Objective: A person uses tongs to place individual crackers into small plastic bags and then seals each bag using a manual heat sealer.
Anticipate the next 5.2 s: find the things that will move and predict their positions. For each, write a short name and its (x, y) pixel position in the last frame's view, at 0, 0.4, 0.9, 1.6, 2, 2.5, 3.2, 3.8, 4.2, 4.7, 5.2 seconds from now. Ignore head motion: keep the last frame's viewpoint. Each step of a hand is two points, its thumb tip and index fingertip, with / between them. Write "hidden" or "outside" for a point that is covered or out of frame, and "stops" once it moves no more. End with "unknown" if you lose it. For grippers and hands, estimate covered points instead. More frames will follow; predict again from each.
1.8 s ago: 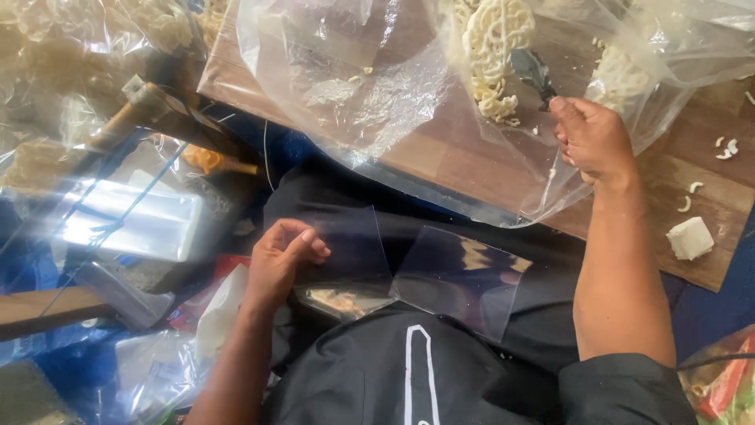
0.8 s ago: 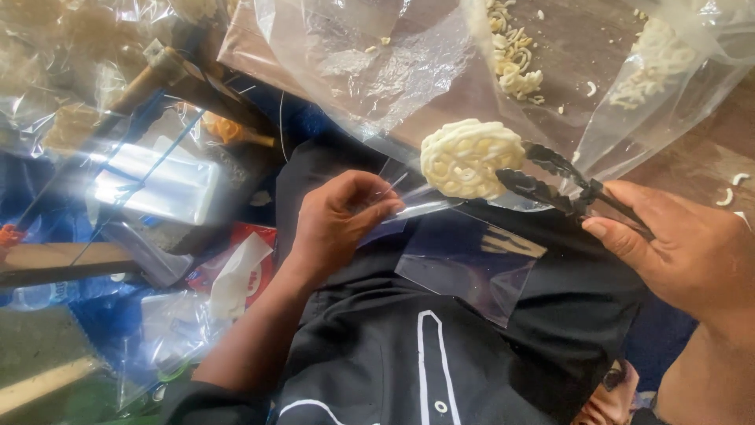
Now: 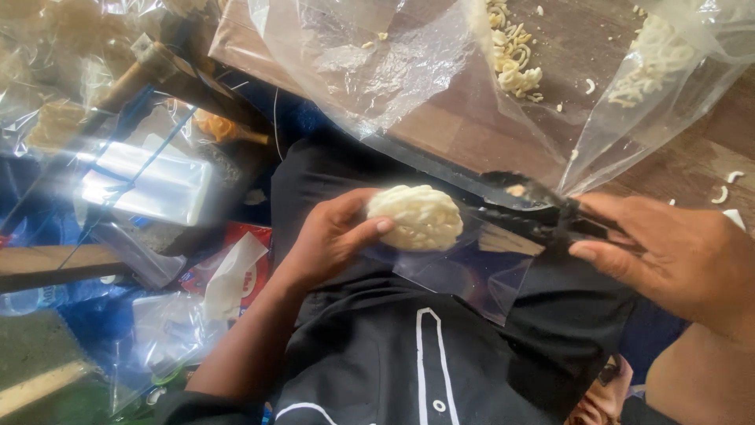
black metal tongs: (551, 218) (589, 141) (577, 112) (588, 115) (578, 112) (497, 234) (521, 223) (535, 79) (604, 89) (531, 209) (602, 48)
small clear plastic bag: (422, 222) (403, 240) (404, 241) (418, 227) (409, 224) (416, 232) (416, 241) (409, 217) (419, 198) (451, 197) (403, 188)
round white lattice cracker: (414, 218) (395, 237) (396, 235) (414, 224) (403, 223) (400, 247) (397, 254) (398, 239) (411, 218) (435, 209) (406, 209)
broken cracker piece: hidden hidden hidden (527, 92) (530, 80) (428, 224) (416, 233) (400, 212) (418, 186) (450, 192) (403, 181)
small broken cracker piece: hidden hidden hidden hidden hidden hidden hidden hidden (571, 43) (481, 190) (433, 180)
left hand: (388, 226)/(399, 203) (370, 228)/(388, 202) (365, 232)/(387, 200) (396, 241)/(404, 200) (386, 237)/(393, 198) (399, 251)/(407, 203) (379, 271)/(391, 216) (391, 261)/(388, 210) (393, 231)/(400, 189) (411, 230)/(426, 185) (387, 224)/(386, 188)
right hand: (579, 254)/(580, 203) (618, 180)/(609, 152) (582, 133)/(596, 115) (604, 139)/(613, 124) (597, 135)/(605, 121) (534, 258)/(529, 224) (552, 256)/(531, 211) (537, 97)/(548, 92) (615, 112)/(624, 96) (565, 231)/(569, 186) (606, 77)/(616, 64)

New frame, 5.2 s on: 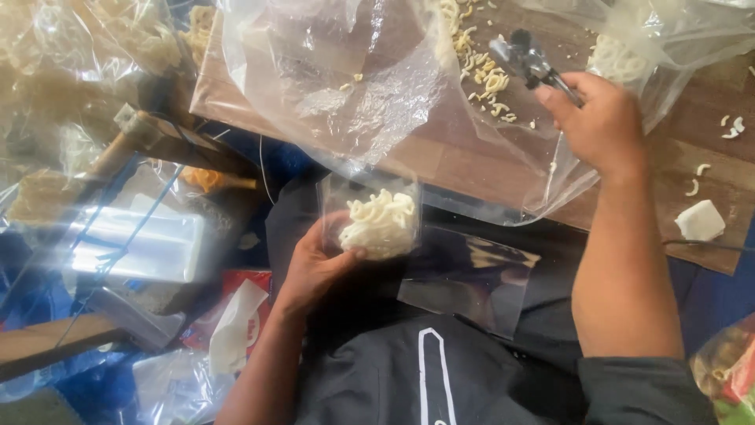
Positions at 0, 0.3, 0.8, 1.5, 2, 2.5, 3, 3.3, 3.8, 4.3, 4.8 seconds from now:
black metal tongs: (538, 70) (484, 46) (566, 115) (564, 142) (512, 110) (526, 178) (568, 156) stops
small clear plastic bag: (373, 217) (372, 219) (393, 212) (413, 227) (399, 226) (418, 222) (410, 225) (387, 254) (335, 244) (212, 245) (140, 272)
round white lattice cracker: (377, 237) (378, 240) (383, 235) (397, 247) (384, 246) (402, 242) (401, 245) (388, 267) (339, 262) (213, 250) (153, 282)
broken cracker piece: (373, 210) (369, 207) (389, 203) hidden hidden hidden hidden hidden hidden hidden hidden
small broken cracker piece: (400, 207) (396, 205) (415, 201) hidden hidden hidden hidden hidden hidden hidden hidden
partial white lattice cracker: hidden hidden (509, 69) (426, 220) (407, 221) (426, 213) (420, 217) (395, 244) (336, 234) (214, 238) (149, 270)
left hand: (360, 255)/(356, 219) (358, 258)/(353, 221) (370, 251)/(369, 213) (377, 270)/(381, 225) (367, 268)/(369, 227) (384, 264)/(385, 221) (388, 271)/(380, 220) (388, 252)/(383, 223) (280, 213)/(275, 212) (151, 280)/(144, 273) (108, 318)/(90, 308)
right hand: (546, 95)/(553, 82) (499, 57)/(497, 70) (600, 143)/(591, 125) (592, 173)/(589, 140) (526, 128)/(528, 128) (564, 209)/(560, 166) (458, 239)/(457, 174) (381, 217)/(382, 215) (362, 173)/(365, 174) (238, 193)/(260, 185) (160, 229)/(140, 221)

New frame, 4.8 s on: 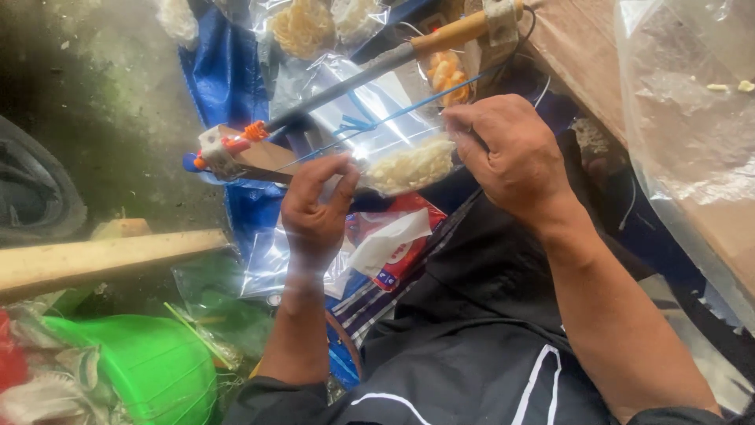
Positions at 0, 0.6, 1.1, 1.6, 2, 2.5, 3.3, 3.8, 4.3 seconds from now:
small clear plastic bag: (407, 156) (386, 157) (377, 150) (378, 150) (378, 149) (374, 148) (530, 235) hidden hidden
round white lattice cracker: (410, 172) (392, 175) (386, 174) (388, 174) (388, 175) (384, 172) (535, 260) hidden hidden
partial white lattice cracker: (415, 159) (389, 157) (380, 141) (381, 141) (381, 139) (378, 137) (548, 231) hidden hidden
left hand: (353, 176)/(350, 159) (337, 160)/(334, 147) (302, 152)/(290, 145) (300, 148)/(287, 145) (301, 146)/(285, 144) (295, 145)/(283, 141) (493, 249)/(498, 232) outside unknown
right hand: (452, 127)/(445, 107) (435, 113)/(426, 102) (410, 84)/(427, 73) (414, 82)/(435, 79) (416, 80)/(430, 66) (412, 82)/(428, 73) (658, 215)/(643, 200) (620, 301)/(623, 295) (594, 313)/(602, 297)

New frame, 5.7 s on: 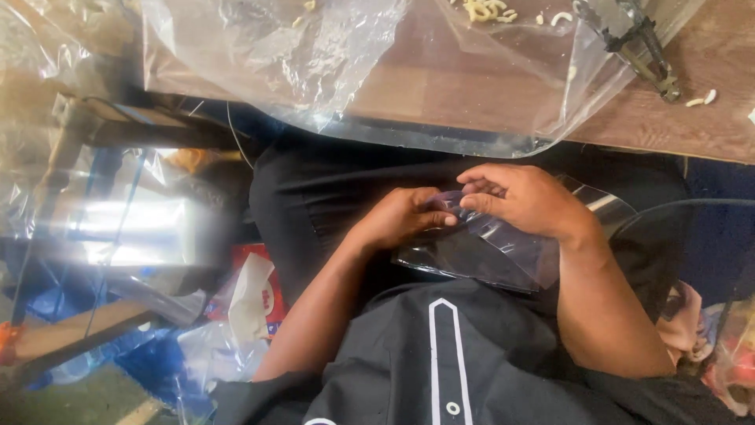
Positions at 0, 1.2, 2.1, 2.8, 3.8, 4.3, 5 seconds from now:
small clear plastic bag: (472, 236) (455, 211) (443, 204) (447, 203) (469, 170) (461, 213) (446, 205)
spare clear plastic bags: (472, 250) (467, 254) (476, 246) (477, 248) (471, 232) stops
left hand: (453, 226)/(447, 217) (423, 221)/(422, 217) (413, 196)/(419, 195) (443, 194)/(444, 195) (445, 236)/(451, 231) (439, 280)/(412, 262) (418, 199)/(423, 200)
right hand: (464, 205)/(463, 183) (445, 201)/(458, 153) (465, 201)/(469, 189) (454, 204)/(452, 202) (505, 179)/(503, 179) (502, 252)/(536, 177) (511, 174)/(534, 132)

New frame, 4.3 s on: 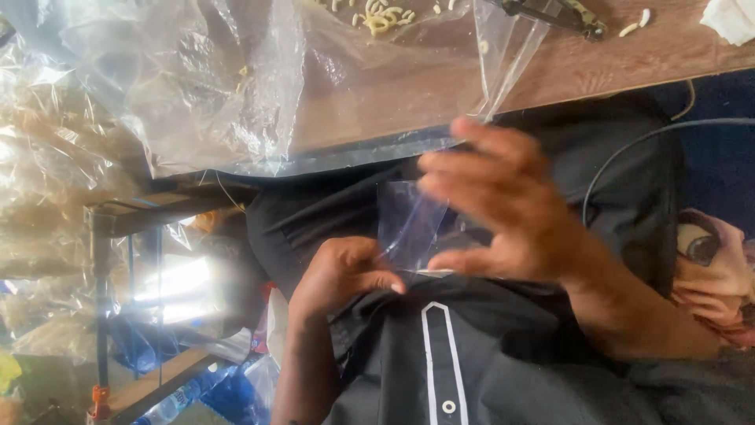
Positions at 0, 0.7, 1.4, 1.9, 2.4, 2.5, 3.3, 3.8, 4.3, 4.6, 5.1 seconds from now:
black metal tongs: (552, 9) (552, 9) outside hidden hidden hidden hidden hidden (402, 7) outside outside
small clear plastic bag: (410, 224) (395, 220) (356, 199) (365, 200) (368, 203) (367, 202) (319, 176) (284, 157) (136, 234) (246, 146) (249, 188)
large clear sack of crackers: (313, 71) (313, 71) (313, 71) outside (355, 1) (345, 2) outside outside (207, 54) (224, 45) (297, 20)
left hand: (403, 292)/(376, 281) (366, 223)/(375, 221) (337, 201)/(341, 208) (348, 196)/(353, 200) (349, 189)/(355, 191) (347, 187)/(355, 185) outside (254, 160)/(266, 155) (128, 231)/(141, 232) (265, 170)/(250, 177) (267, 225)/(259, 224)
right hand: (429, 258)/(434, 184) (432, 180)/(439, 136) outside outside outside outside unknown

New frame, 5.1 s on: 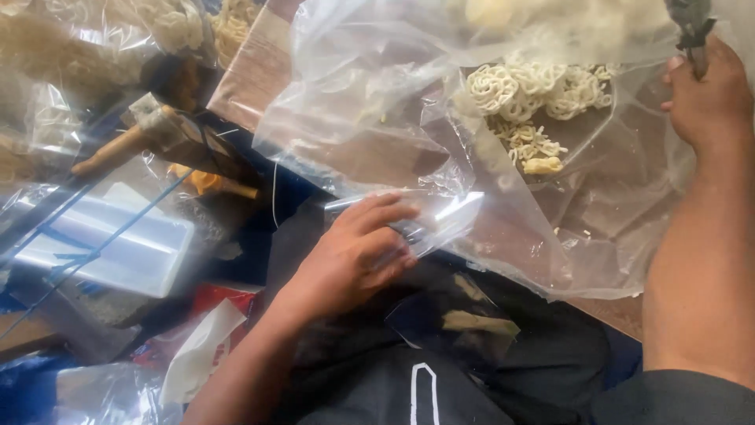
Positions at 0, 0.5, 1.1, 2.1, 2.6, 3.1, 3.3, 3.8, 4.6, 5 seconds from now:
black metal tongs: (692, 29) (525, 133) (482, 94) (601, 295) (550, 346) (600, 210) (549, 137) (540, 139) (565, 330) (533, 355)
small clear plastic bag: (419, 222) (433, 273) (426, 271) (444, 278) (460, 333) (449, 390) (441, 395) (407, 318) (438, 314) (454, 347)
large clear sack of crackers: (495, 130) (489, 161) stops
small round white lattice cracker: (492, 89) (492, 89) (444, 124) (540, 315) (510, 388) outside outside (374, 384) (454, 368) (446, 375)
round white lattice cracker: hidden hidden hidden (495, 97) (495, 97) (495, 97) (495, 97) (487, 110) (482, 306) (456, 344)
left hand: (410, 264)/(398, 257) (411, 278)/(405, 273) (409, 271)/(403, 261) (422, 292)/(405, 271) (446, 360)/(441, 320) (409, 337)/(422, 345) (404, 384)/(426, 362) (380, 357)/(392, 289) (405, 349)/(419, 278) (422, 389)/(443, 324)
right hand: (673, 65)/(690, 41) (538, 159)/(536, 146) (492, 109)/(490, 118) (626, 325)/(617, 284) (598, 385)/(576, 342) (615, 246)/(612, 219) (567, 155)/(558, 173) (560, 158)/(553, 156) (608, 362)/(583, 323) (582, 389)/(552, 339)

